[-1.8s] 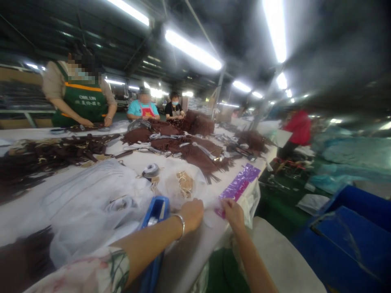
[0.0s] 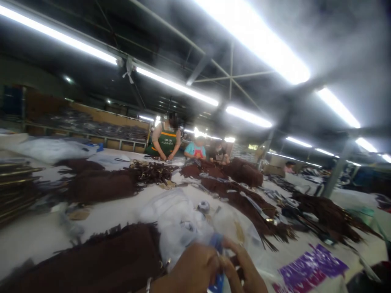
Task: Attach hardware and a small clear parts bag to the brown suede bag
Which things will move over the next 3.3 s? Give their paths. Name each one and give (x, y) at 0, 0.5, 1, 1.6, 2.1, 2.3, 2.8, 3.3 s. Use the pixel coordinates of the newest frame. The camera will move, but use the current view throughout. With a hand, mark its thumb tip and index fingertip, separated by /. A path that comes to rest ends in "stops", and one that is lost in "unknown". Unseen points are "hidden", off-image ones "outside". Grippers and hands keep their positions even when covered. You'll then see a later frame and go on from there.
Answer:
brown suede fringed bag: (98, 265) (98, 265) (103, 279) (124, 280) (120, 290) (121, 287) (126, 286) (127, 286)

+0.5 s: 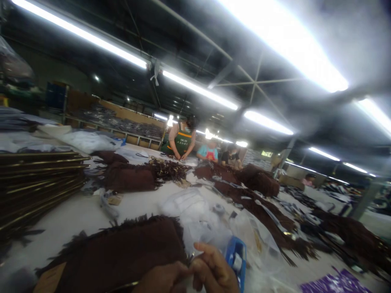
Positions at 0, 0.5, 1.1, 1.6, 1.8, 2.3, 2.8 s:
brown suede fringed bag: (122, 256) (123, 261) (136, 262) (136, 264) (137, 261) stops

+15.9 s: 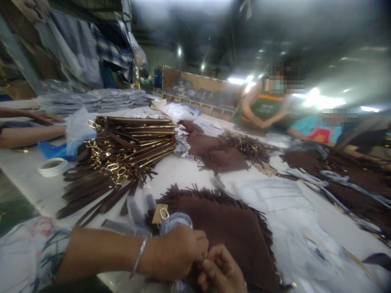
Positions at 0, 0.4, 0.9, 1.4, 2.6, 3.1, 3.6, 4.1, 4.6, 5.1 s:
brown suede fringed bag: (217, 236) (217, 236) (217, 236) (214, 235) (211, 229) (212, 229) (212, 227) (211, 236) (213, 240) (204, 236)
coiled strap in translucent wrap: (177, 225) (179, 232) outside outside (213, 248) (208, 260) (209, 242) hidden hidden hidden
brown wrist strap with gold clasp: (199, 267) (203, 262) outside outside outside outside outside outside hidden hidden
left hand: (196, 263)/(202, 261) (178, 218)/(181, 209) (171, 282)/(166, 277) (187, 252)/(186, 250) (186, 240)/(192, 239) (191, 236)/(191, 240) (184, 250)/(191, 251) (183, 259)/(192, 263) (203, 274)/(199, 270) (237, 260)/(251, 255)
right hand: (205, 256)/(209, 262) (219, 258)/(216, 255) outside outside (231, 271)/(224, 241) (217, 288)/(219, 263) (231, 267)/(225, 246) (228, 277)/(231, 266) (247, 285)/(244, 275) (256, 290)/(251, 285)

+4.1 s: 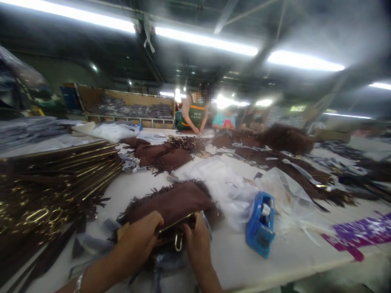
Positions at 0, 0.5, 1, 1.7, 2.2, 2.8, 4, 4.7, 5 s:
brown suede fringed bag: (171, 209) (172, 210) (169, 216) (167, 214) (168, 166) (161, 154) (201, 149) stops
clear plastic bag of tags: (286, 197) (286, 197) (286, 197) (286, 197) (286, 197) (286, 197) (285, 196) (294, 199) (284, 194)
left hand: (153, 233)/(160, 231) (168, 229)/(166, 231) (192, 214)/(200, 206) (171, 255)/(167, 213) (155, 167)/(163, 160) (173, 170)/(177, 163) (234, 181)/(241, 179) unknown
right hand: (189, 225)/(188, 218) (198, 219)/(196, 216) (206, 221)/(204, 221) (197, 210)/(187, 205) (181, 157)/(180, 154) (195, 203)/(188, 196) (304, 196)/(305, 197) (316, 194)/(311, 196) (289, 196)/(289, 195)

